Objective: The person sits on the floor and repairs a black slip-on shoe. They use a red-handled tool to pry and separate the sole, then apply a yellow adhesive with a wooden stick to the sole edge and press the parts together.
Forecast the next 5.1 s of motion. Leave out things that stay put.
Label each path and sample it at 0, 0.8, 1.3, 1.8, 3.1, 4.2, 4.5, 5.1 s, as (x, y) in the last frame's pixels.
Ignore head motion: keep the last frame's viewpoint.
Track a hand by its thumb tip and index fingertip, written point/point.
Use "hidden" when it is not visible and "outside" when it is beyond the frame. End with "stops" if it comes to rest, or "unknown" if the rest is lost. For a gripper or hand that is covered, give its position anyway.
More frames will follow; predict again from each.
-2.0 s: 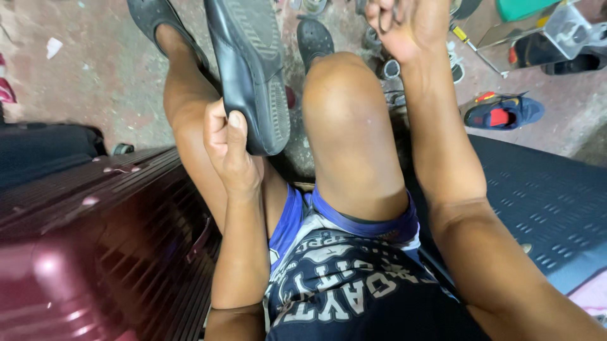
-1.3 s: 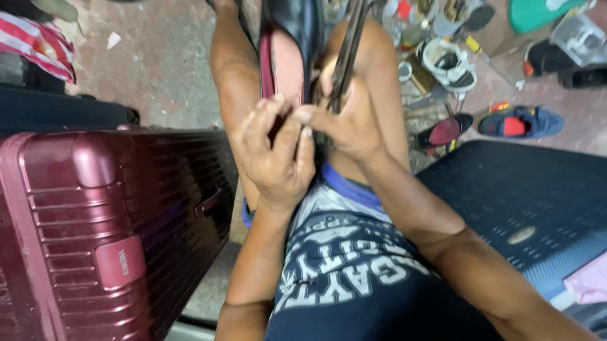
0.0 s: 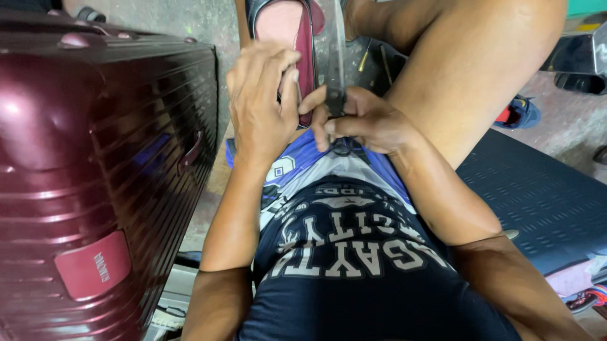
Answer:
black slip-on shoe: (285, 33) (274, 29) (271, 27) (267, 29) (258, 42) (257, 38) (265, 47) (283, 63)
large metal scissors: (337, 85) (302, 78) (304, 73) (308, 75) (314, 120) (325, 99) (366, 65) (326, 48)
left hand: (294, 72)/(293, 55) (290, 80)/(288, 70) (299, 78)/(296, 75) (304, 77)/(302, 72) (263, 59)/(258, 60) (281, 75)/(262, 59) (271, 79)/(263, 79) (271, 103)/(269, 99)
right hand: (329, 125)/(306, 115) (319, 98)/(315, 86) (313, 92)/(320, 82) (315, 96)/(334, 88) (345, 136)/(354, 175) (358, 131)/(338, 158) (362, 97)/(338, 93) (310, 63)/(303, 47)

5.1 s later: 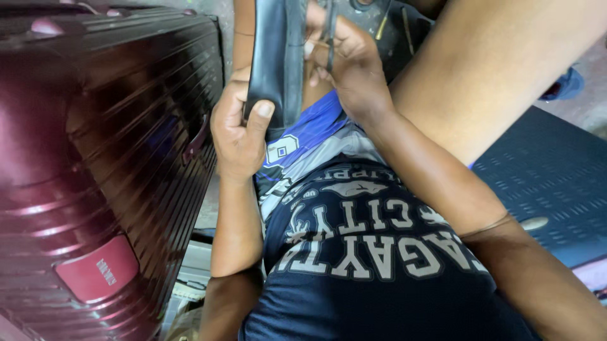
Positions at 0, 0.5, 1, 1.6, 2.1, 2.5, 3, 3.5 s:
black slip-on shoe: (278, 52) (260, 49) (266, 30) (253, 43) (255, 45) (255, 46) (252, 44) (266, 40)
large metal scissors: (329, 28) (308, 48) (269, 65) (300, 121) (300, 122) (291, 120) (283, 111) (456, 83)
left hand: (266, 103)/(265, 97) (241, 85)/(210, 61) (261, 57)/(250, 53) (220, 51)/(221, 51) (221, 55)/(223, 55) (225, 58)/(228, 59) (218, 60)/(224, 59) (254, 51)/(226, 44)
right hand: (310, 49)/(302, 29) (290, 86)/(292, 86) (272, 110)/(278, 110) (351, 145)/(344, 175) (346, 143)/(349, 173) (329, 149)/(329, 166) (324, 150)/(327, 162) (425, 153)/(387, 145)

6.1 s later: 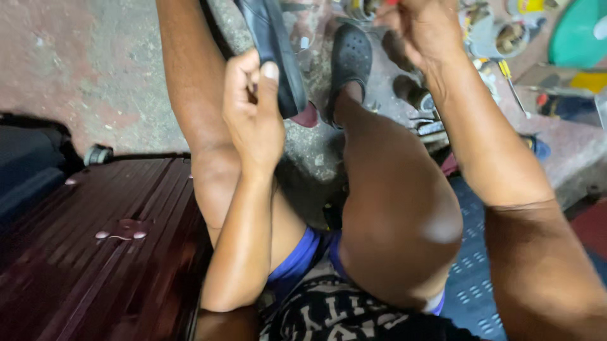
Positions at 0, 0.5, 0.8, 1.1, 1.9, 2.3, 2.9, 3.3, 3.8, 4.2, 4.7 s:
black slip-on shoe: (270, 43) (288, 112) (303, 130) (269, 116) (194, 116) (187, 103) (191, 77) (159, 131) (161, 129) (163, 129) (163, 138)
red lighter: hidden (372, 84) (344, 100) (308, 101) (252, 127) (216, 96) (222, 110) (227, 119) (232, 130) (241, 127) (244, 123)
left hand: (269, 71)/(267, 60) (280, 126)/(276, 118) (237, 160)/(245, 129) (239, 109)/(222, 63) (186, 121)/(192, 91) (181, 102)/(199, 91) (194, 91)/(187, 74) (164, 120)/(172, 103) (172, 132)/(164, 97) (171, 133)/(163, 95) (184, 134)/(173, 104)

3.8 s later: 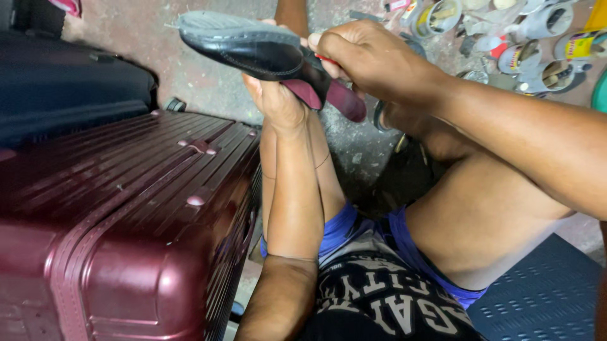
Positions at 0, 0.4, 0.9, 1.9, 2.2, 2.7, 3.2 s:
black slip-on shoe: (256, 52) (257, 55) (256, 60) (254, 63) (255, 62) (243, 62) (244, 55)
red lighter: (325, 59) (333, 59) (331, 65) (325, 67) (326, 68) (329, 71) (330, 51)
left hand: (266, 55)/(267, 26) (264, 57)/(265, 25) (276, 59)/(273, 32) (270, 62)/(277, 38) (275, 60)/(280, 38) (269, 68)/(276, 39) (271, 53)/(282, 32)
right hand: (320, 44)/(339, 77) (333, 43)/(344, 74) (340, 52)/(347, 76) (334, 51)/(345, 82) (334, 50)/(342, 81) (329, 44)/(343, 87) (311, 68)/(321, 70)

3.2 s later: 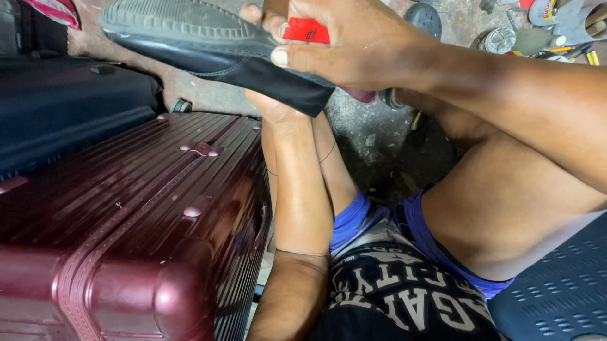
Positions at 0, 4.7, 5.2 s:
black slip-on shoe: (216, 49) (341, 23) (340, 22)
left hand: (245, 43)/(253, 16) (340, 25)/outside (339, 23)/(332, 4)

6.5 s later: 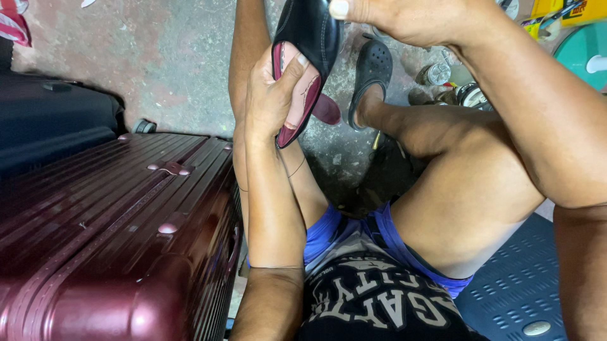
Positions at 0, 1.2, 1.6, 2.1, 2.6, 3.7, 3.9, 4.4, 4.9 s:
black slip-on shoe: (305, 59) (273, 38) (271, 32) (269, 29) (269, 28) (247, 38) (245, 40) (240, 44) (241, 44)
red lighter: hidden hidden (304, 22) (304, 30) (309, 28) (319, 26) (320, 28) (325, 26) hidden
left hand: (304, 57)/(304, 59) (244, 43)/(256, 22) (245, 42)/(257, 19) (253, 43)/(253, 14) (259, 42)/(255, 15) (285, 43)/(272, 25) (288, 41)/(276, 25) (307, 43)/(295, 37) (316, 46)/(300, 40)

